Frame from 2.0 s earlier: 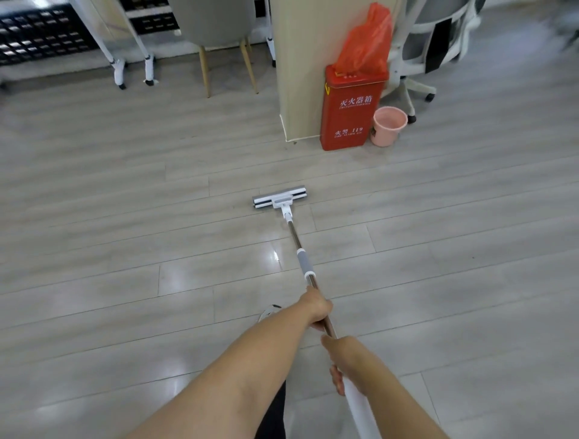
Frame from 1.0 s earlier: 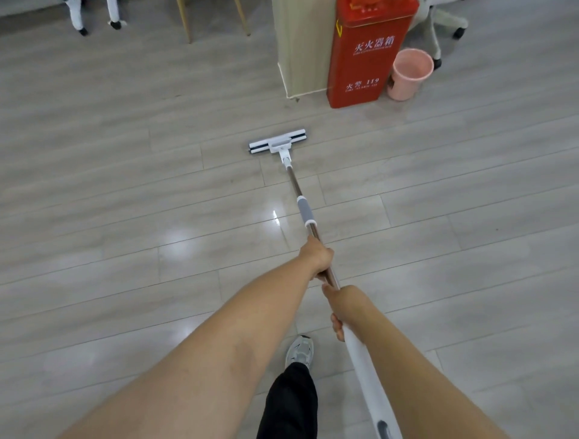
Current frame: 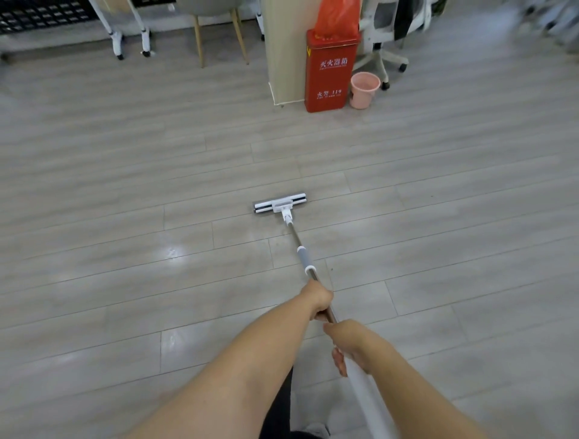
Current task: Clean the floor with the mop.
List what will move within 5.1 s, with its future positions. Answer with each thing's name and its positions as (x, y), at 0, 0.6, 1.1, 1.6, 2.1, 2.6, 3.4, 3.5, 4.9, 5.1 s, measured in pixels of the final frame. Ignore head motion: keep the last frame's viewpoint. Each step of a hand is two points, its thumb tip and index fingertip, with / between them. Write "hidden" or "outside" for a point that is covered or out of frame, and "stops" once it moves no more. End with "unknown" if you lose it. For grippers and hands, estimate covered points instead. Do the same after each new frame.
white sponge mop with metal pole: (306, 258) (291, 207) (298, 221) (315, 380) (306, 390) (293, 298) outside outside outside outside
left hand: (328, 294)/(327, 295) (306, 240)/(304, 241) (317, 254)/(313, 254) (341, 428)/(338, 422) (326, 438)/(324, 431) (311, 338)/(309, 335) outside outside outside outside
right hand: (330, 325)/(335, 345) (303, 258)/(302, 278) (316, 274)/(316, 299) outside outside (306, 378)/(307, 396) outside outside outside outside

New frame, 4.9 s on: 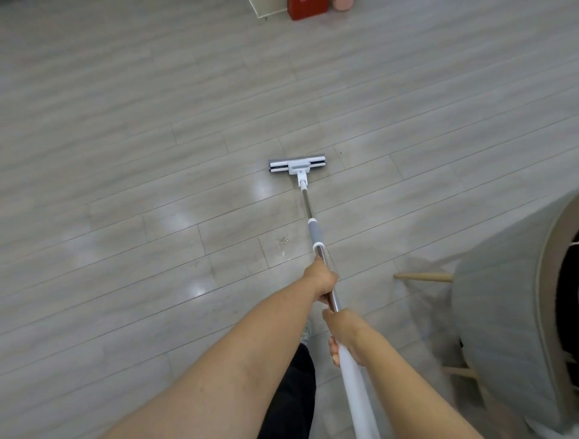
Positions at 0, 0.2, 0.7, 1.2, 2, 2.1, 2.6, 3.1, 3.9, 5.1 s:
white sponge mop with metal pole: (315, 233) (324, 290) outside (338, 387) (318, 336) (319, 374) outside outside outside outside
left hand: (331, 275)/(323, 263) (343, 333)/(332, 317) outside outside/(340, 407) (333, 389)/(318, 358) (335, 429)/(320, 392) outside outside outside outside
right hand: (328, 314)/(327, 330) (342, 386)/(343, 409) outside outside outside outside outside outside outside outside

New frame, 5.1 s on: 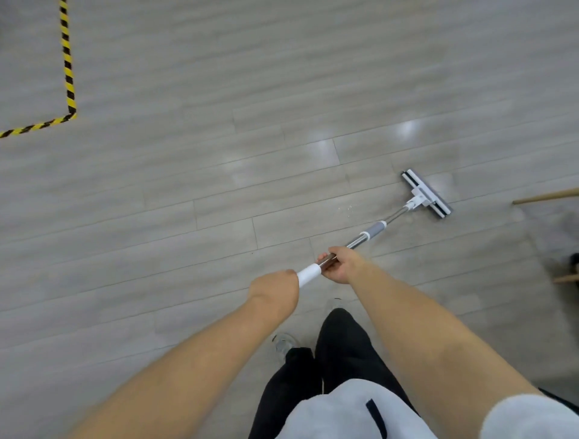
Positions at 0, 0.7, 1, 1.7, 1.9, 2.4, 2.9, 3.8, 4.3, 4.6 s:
white sponge mop with metal pole: (375, 230) (317, 145) (259, 154) (199, 160) (227, 162) (300, 149) (261, 145) (195, 206) (217, 194) (223, 194)
left hand: (283, 288)/(286, 282) (227, 164)/(232, 161) (164, 173)/(170, 171) (88, 176)/(94, 173) (118, 178)/(122, 174) (211, 164)/(211, 161) (176, 164)/(177, 161) (123, 216)/(125, 225) (170, 232)/(172, 237) (172, 238)/(173, 239)
right hand: (328, 254)/(327, 255) (284, 168)/(276, 164) (227, 178)/(218, 172) (153, 175)/(143, 170) (180, 176)/(173, 174) (261, 165)/(255, 163) (230, 165)/(223, 160) (132, 245)/(130, 249) (120, 244)/(128, 247) (122, 240)/(126, 241)

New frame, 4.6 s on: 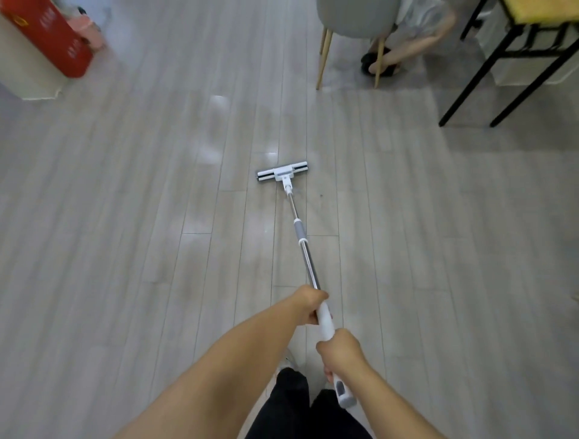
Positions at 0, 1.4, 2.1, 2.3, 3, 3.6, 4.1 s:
white sponge mop with metal pole: (300, 231) (287, 142) (331, 216) (360, 270) (342, 254) (372, 332) (430, 426)
left hand: (327, 299)/(325, 304) (297, 188)/(300, 187) (351, 255)/(351, 259) (384, 315)/(382, 318) (355, 301)/(354, 299) (387, 374)/(383, 372) outside
right hand: (325, 346)/(326, 343) (298, 213)/(300, 212) (351, 268)/(353, 292) (389, 341)/(389, 362) (357, 330)/(356, 349) (400, 426)/outside outside

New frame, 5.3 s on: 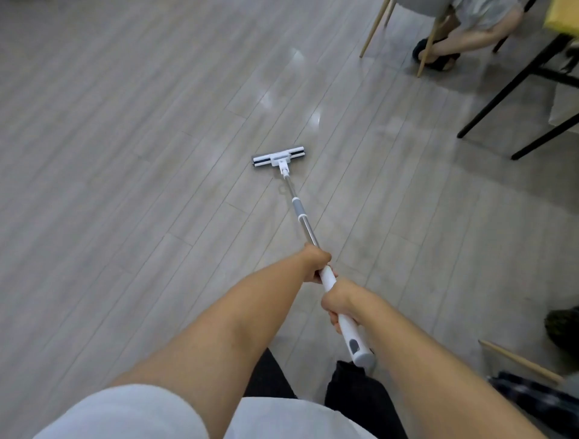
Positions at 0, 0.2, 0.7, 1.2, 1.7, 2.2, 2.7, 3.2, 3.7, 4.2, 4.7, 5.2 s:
white sponge mop with metal pole: (299, 208) (326, 227) (341, 212) (287, 154) (320, 176) (405, 222) (355, 195) (283, 162) (336, 181) (450, 198) (405, 188) (258, 184)
left hand: (325, 261)/(321, 255) (361, 281)/(354, 273) (392, 263)/(374, 255) (319, 195)/(312, 190) (358, 212)/(345, 207) (464, 250)/(425, 247) (410, 219)/(383, 220) (324, 183)/(313, 185) (378, 199)/(366, 203) (495, 201)/(466, 208) (453, 191)/(430, 199) (309, 192)/(297, 196)
right hand: (334, 309)/(328, 291) (390, 335)/(374, 322) (433, 308)/(429, 301) (338, 219)/(332, 217) (382, 244)/(369, 235) (536, 285)/(531, 288) (460, 245)/(456, 244) (356, 203)/(353, 202) (421, 219)/(415, 221) (578, 207)/(563, 210) (515, 195)/(508, 194) (345, 200)/(342, 200)

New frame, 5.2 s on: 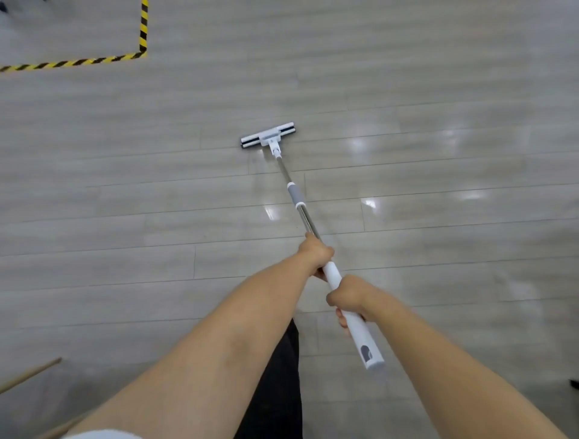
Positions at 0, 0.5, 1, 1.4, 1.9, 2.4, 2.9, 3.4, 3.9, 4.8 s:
white sponge mop with metal pole: (296, 196) (247, 94) (257, 182) (298, 349) (256, 318) (170, 150) (146, 133) (151, 243) (218, 369) (300, 361)
left hand: (329, 252)/(320, 242) (271, 142)/(269, 141) (283, 238)/(277, 229) (343, 403)/(333, 386) (299, 370)/(293, 354) (210, 194)/(210, 190) (179, 175)/(179, 173) (199, 283)/(197, 275) (286, 420)/(275, 396) (364, 407)/(346, 387)
right hand: (336, 303)/(337, 298) (265, 166)/(265, 163) (280, 283)/(282, 281) outside outside (197, 233)/(200, 229) (160, 209)/(164, 206) (176, 349)/(179, 342) outside outside

